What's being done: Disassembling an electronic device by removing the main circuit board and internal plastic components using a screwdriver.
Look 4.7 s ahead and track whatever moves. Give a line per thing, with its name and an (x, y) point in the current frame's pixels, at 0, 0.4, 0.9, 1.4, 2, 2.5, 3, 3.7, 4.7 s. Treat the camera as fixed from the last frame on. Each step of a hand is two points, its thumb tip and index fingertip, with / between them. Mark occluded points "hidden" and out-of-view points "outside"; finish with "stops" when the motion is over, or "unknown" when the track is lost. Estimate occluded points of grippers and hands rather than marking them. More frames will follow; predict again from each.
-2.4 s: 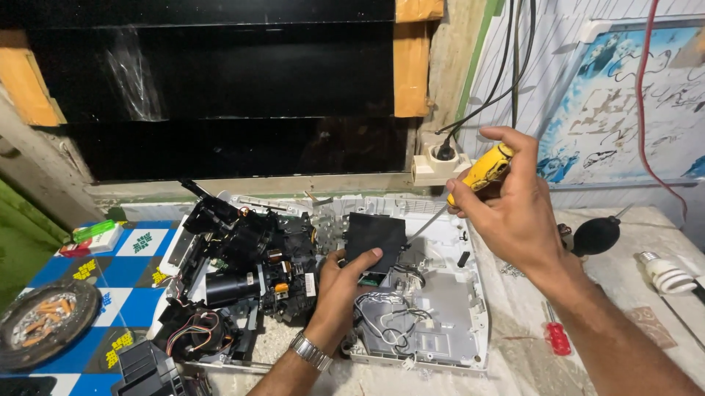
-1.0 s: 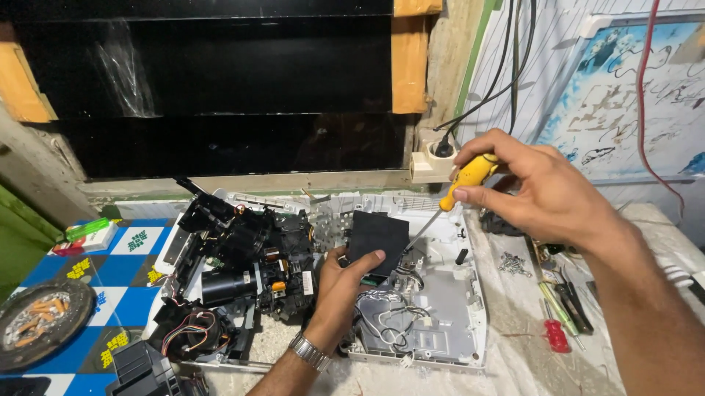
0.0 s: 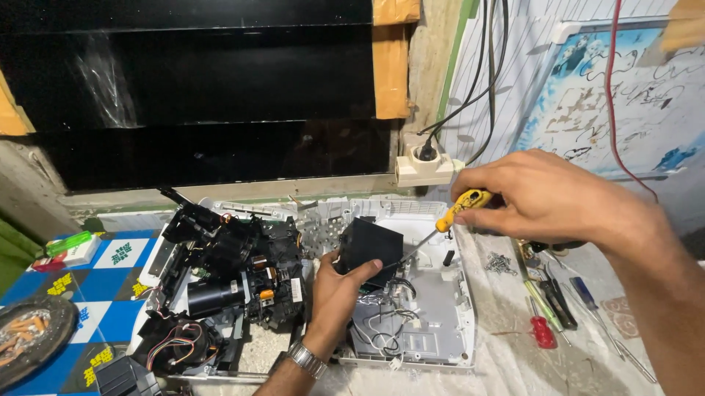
yellow-handled screwdriver: (456, 212) (475, 229) (503, 228) (530, 250) (541, 278) (445, 216) (466, 236) (491, 257) (563, 292)
black plastic-covered circuit module with wires: (370, 253) (371, 256) (384, 256) (407, 276) (398, 269) (363, 256) (365, 259) (368, 261) (386, 264)
left hand: (379, 263)/(337, 251) (382, 265)/(338, 251) (384, 265)/(359, 253) (399, 290)/(375, 263) (391, 281)/(369, 257) (363, 261)/(330, 259) (374, 268)/(319, 259) (380, 272)/(331, 263) (384, 274)/(352, 249)
right hand: (457, 221)/(456, 205) (483, 234)/(474, 220) (520, 239)/(504, 222) (542, 259)/(530, 240) (557, 293)/(544, 272) (454, 220)/(441, 207) (482, 243)/(465, 231) (494, 259)/(496, 254) (577, 290)/(570, 275)

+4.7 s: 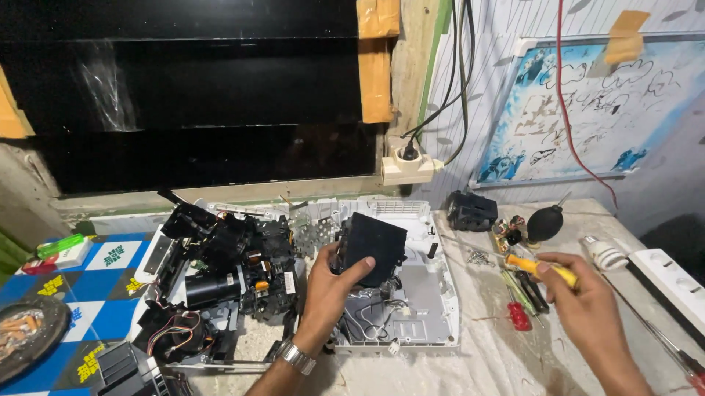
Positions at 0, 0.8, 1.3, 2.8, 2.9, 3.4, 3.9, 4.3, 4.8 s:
yellow-handled screwdriver: (529, 266) (483, 301) hidden (481, 302) stops
black plastic-covered circuit module with wires: (372, 251) (378, 248) (368, 245) (368, 255) (368, 254) (369, 254) (375, 252) (374, 263) (380, 264)
left hand: (370, 258)/(341, 239) (359, 255)/(361, 250) (351, 252)/(357, 247) (358, 249)/(354, 252) (358, 249)/(356, 252) (360, 250)/(349, 256) (358, 248)/(374, 252) (353, 243)/(368, 253) (345, 236)/(347, 242)
right hand: (544, 268)/(538, 256) (488, 321)/(483, 304) (402, 290)/(407, 287) (397, 259)/(399, 254) (395, 266)/(400, 255) (391, 263)/(384, 259) (386, 258)/(378, 219) (383, 248)/(372, 250) (383, 239)/(376, 241)

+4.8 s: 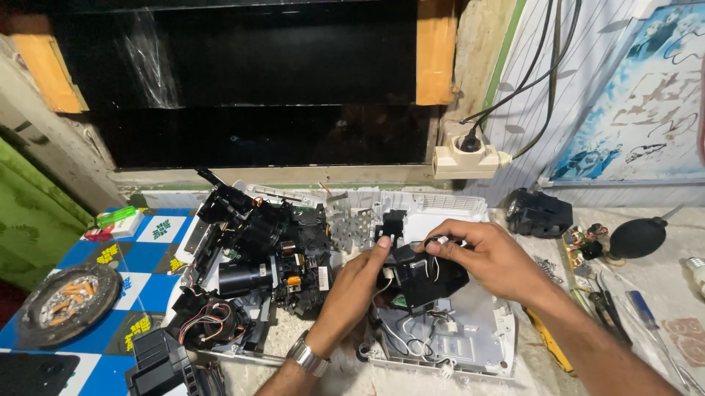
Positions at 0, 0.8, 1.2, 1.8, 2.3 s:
left hand: (386, 242)/(388, 243) (425, 278)/(418, 254) (418, 273)/(420, 257) (406, 274)/(414, 262) (406, 274)/(413, 264)
right hand: (430, 247)/(421, 248) (419, 245)/(418, 259) stops

